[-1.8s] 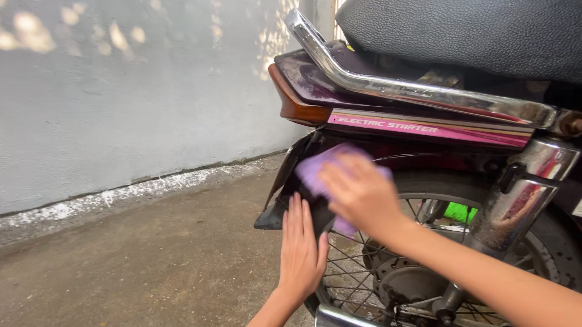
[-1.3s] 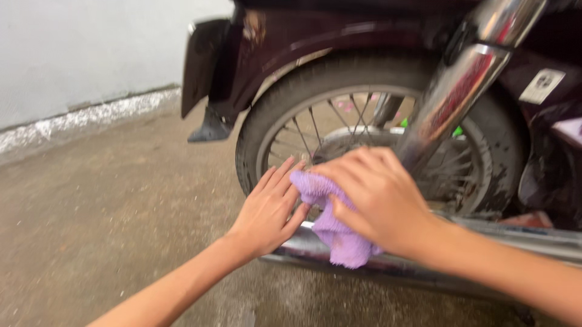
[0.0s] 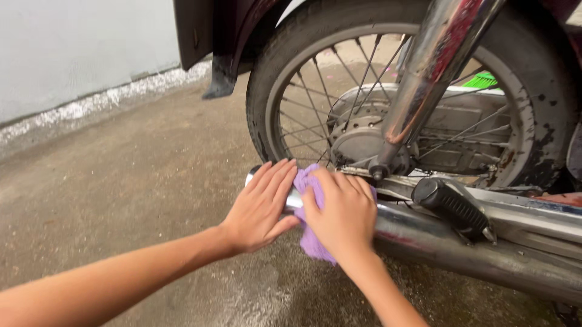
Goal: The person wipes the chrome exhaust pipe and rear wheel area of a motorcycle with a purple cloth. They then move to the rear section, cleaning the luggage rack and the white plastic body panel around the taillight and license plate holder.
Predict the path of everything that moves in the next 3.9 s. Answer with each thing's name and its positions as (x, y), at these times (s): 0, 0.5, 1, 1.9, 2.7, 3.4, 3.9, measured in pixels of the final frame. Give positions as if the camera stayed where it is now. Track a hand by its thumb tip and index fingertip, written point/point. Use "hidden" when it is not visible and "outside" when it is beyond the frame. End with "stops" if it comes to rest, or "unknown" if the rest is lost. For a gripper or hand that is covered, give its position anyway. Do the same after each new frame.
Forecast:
purple cloth: (326, 212) (296, 205) (310, 204) (322, 201) (290, 189) (318, 200) (367, 213)
left hand: (304, 223)/(296, 170) (277, 195)/(278, 153) (306, 192)/(318, 156) (348, 225)/(357, 179) (317, 209)/(322, 169) (355, 220)/(357, 179) (315, 233)/(333, 185)
right hand: (309, 189)/(314, 181) (279, 182)/(281, 153) (355, 220)/(353, 194) (391, 229)/(385, 204) (381, 227)/(380, 200) (393, 235)/(392, 200) (357, 210)/(381, 185)

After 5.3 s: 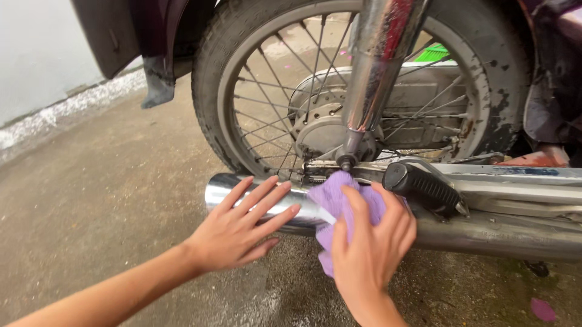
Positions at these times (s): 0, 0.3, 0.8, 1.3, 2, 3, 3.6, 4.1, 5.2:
purple cloth: (350, 218) (321, 220) (275, 214) (280, 218) (328, 227) (295, 223) (284, 221) (285, 225) (343, 224)
left hand: (280, 244)/(298, 207) (261, 237)/(277, 199) (249, 240)/(255, 183) (248, 231)/(255, 184) (255, 233)/(258, 187) (252, 245)/(255, 188) (239, 249)/(248, 183) (239, 247)/(241, 178) (293, 249)/(290, 190)
right hand: (343, 222)/(348, 191) (311, 213)/(314, 176) (260, 206)/(266, 185) (263, 213)/(269, 197) (310, 217)/(316, 200) (274, 221)/(277, 204) (273, 255)/(269, 189) (277, 250)/(254, 197) (315, 256)/(314, 211)

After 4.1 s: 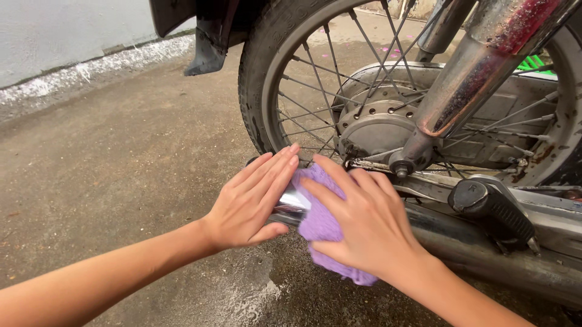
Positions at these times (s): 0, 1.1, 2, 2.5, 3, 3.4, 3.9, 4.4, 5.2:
purple cloth: (332, 220) (400, 231) (553, 287) outside outside outside outside (534, 290) (429, 238)
left hand: (288, 237)/(297, 161) (339, 247)/(346, 183) (417, 302)/(474, 274) (441, 281)/(498, 261) (462, 285)/(523, 261) (473, 284)/(535, 263) (418, 272)/(487, 249) (403, 263)/(462, 239) (337, 233)/(359, 191)
right hand: (317, 245)/(304, 183) (359, 259)/(370, 211) (493, 292)/(513, 274) (525, 302)/(548, 272) (519, 314)/(548, 263) (505, 312)/(551, 260) outside (468, 282)/(529, 264) (386, 265)/(415, 197)

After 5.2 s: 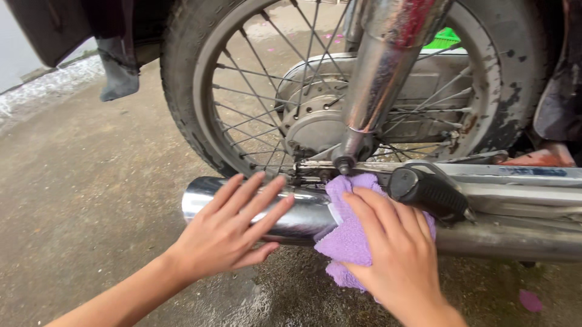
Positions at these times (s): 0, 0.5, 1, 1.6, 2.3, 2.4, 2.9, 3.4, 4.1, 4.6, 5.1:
purple cloth: (368, 232) (332, 233) (331, 229) (361, 238) (311, 233) (315, 231) (306, 239) (250, 239) (275, 240) (253, 230) (251, 221)
left hand: (279, 246)/(292, 200) (239, 243)/(235, 186) (235, 234)/(235, 183) (238, 232)/(240, 183) (235, 229)/(239, 185) (236, 233)/(241, 187) (244, 233)/(245, 191) (226, 236)/(219, 175) (257, 275)/(286, 221) (276, 272)/(272, 207) (248, 261)/(272, 192)
right hand: (335, 265)/(347, 195) (299, 263)/(306, 200) (304, 263)/(297, 206) (331, 275)/(341, 207) (289, 257)/(279, 199) (311, 272)/(282, 213) (291, 287)/(275, 223) (215, 234)/(223, 187) (287, 265)/(268, 200) (295, 228)/(283, 197) (394, 276)/(362, 233)

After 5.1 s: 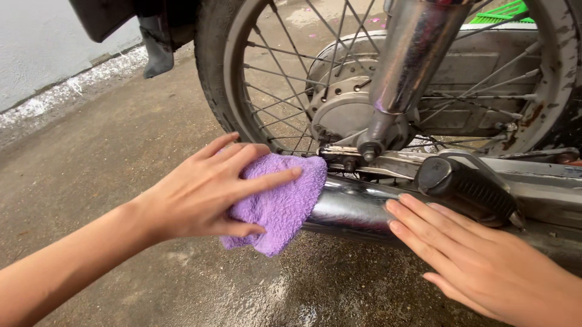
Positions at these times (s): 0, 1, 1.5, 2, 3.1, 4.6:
purple cloth: (273, 198) (305, 203) (282, 202) (263, 197) (380, 221) (385, 222)
left hand: (268, 238)/(297, 171) (342, 265)/(366, 186) (321, 262)/(337, 177) (280, 239)/(312, 186) (436, 239)/(458, 219) (269, 231)/(269, 166)
right hand: (425, 276)/(392, 224) (426, 273)/(398, 221) (436, 290)/(408, 229) (440, 307)/(435, 235) outside/(434, 250) (413, 283)/(361, 229)

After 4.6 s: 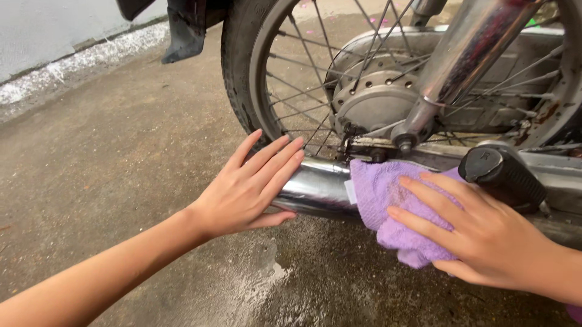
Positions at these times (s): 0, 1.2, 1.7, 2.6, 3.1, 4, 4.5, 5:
purple cloth: (411, 207) (381, 197) (390, 201) (300, 194) (361, 199) (305, 187) (312, 192) (360, 194)
left hand: (301, 217)/(303, 153) (273, 209)/(279, 145) (274, 206)/(273, 143) (326, 250)/(347, 162) (377, 251)/(426, 178) (321, 231)/(354, 172) (337, 243)/(373, 171) (381, 212)/(438, 192)
right hand: (435, 263)/(394, 213) (353, 232)/(344, 176) (388, 249)/(345, 193) (371, 256)/(359, 188) (438, 287)/(431, 219) (418, 272)/(407, 213) (429, 263)/(422, 202) (435, 263)/(435, 207)

